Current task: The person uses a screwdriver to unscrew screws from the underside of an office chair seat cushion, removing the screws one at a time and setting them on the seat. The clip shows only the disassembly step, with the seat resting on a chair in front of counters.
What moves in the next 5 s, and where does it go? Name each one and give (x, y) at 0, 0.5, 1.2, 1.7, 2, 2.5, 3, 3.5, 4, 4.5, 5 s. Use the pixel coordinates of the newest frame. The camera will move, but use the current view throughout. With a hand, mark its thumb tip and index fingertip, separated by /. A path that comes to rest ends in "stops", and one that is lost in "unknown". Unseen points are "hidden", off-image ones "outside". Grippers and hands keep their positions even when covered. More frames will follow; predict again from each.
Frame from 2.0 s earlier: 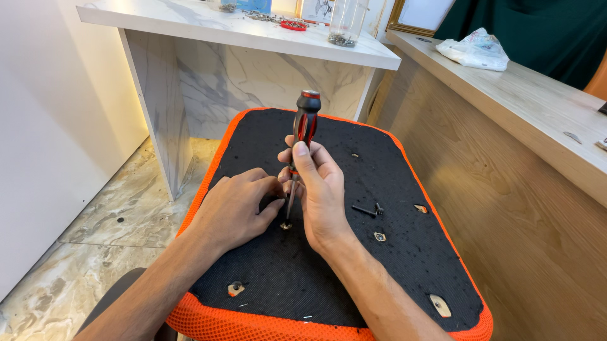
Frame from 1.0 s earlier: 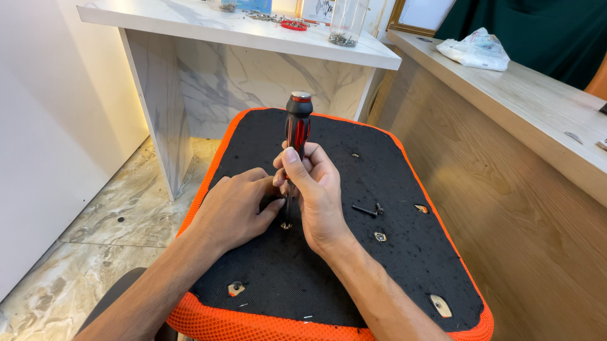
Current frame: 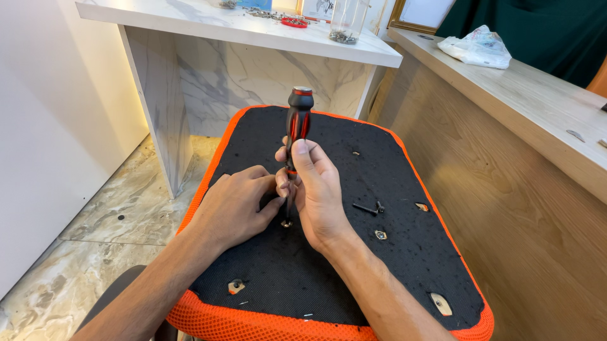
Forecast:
red and black screwdriver: (295, 145) (301, 145) (307, 147) (314, 150) (312, 147) (322, 152) (302, 145) (316, 148) (310, 145) stops
right hand: (304, 142)/(285, 145) (305, 142)/(288, 141) (309, 140)/(295, 144) (295, 148)/(294, 149) (320, 141)/(291, 131) (307, 143)/(301, 149) (301, 143)/(294, 140) (299, 147)/(301, 146) (306, 142)/(300, 146) (323, 140)/(296, 137) (315, 142)/(291, 142)

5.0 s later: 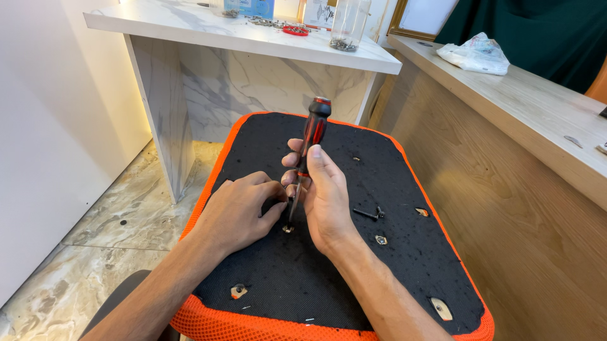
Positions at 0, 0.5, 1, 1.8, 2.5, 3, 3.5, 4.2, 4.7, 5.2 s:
red and black screwdriver: (309, 152) (315, 153) (307, 165) (322, 158) (322, 155) (322, 154) (321, 153) (307, 152) (312, 154) (312, 153)
black screw: (288, 224) (289, 224) (309, 247) (289, 228) (287, 224) (287, 224) (289, 223) hidden hidden (287, 225)
left hand: (280, 210)/(279, 201) (279, 210)/(279, 202) (281, 209)/(280, 203) (283, 232)/(291, 212) (284, 232)/(287, 216) (285, 230)/(289, 214) (284, 230)/(290, 215) (294, 228)/(283, 220) (296, 231)/(284, 223) (277, 214)/(281, 210)
right hand: (317, 148)/(293, 147) (333, 146)/(300, 141) (307, 152)/(306, 148) (336, 144)/(321, 125) (333, 142)/(319, 122) (331, 143)/(318, 123) (330, 142)/(316, 123) (304, 154)/(295, 147) (309, 149)/(300, 154) (306, 150)/(300, 149)

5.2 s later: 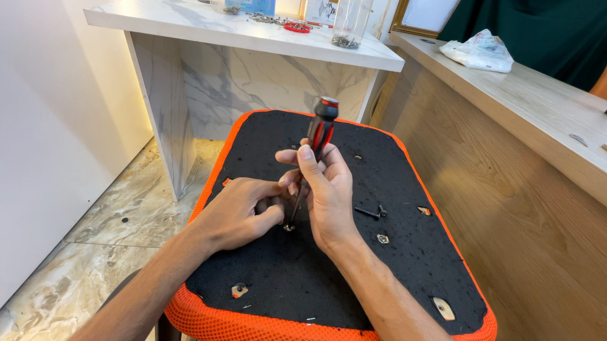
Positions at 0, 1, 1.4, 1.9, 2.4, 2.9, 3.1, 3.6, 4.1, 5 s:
right hand: (309, 148)/(302, 147) (331, 146)/(297, 142) (330, 145)/(295, 141) (332, 145)/(295, 138) (326, 147)/(289, 137) (332, 145)/(294, 138) (313, 145)/(292, 145) (312, 147)/(298, 144) (316, 146)/(292, 143) (324, 143)/(292, 144)

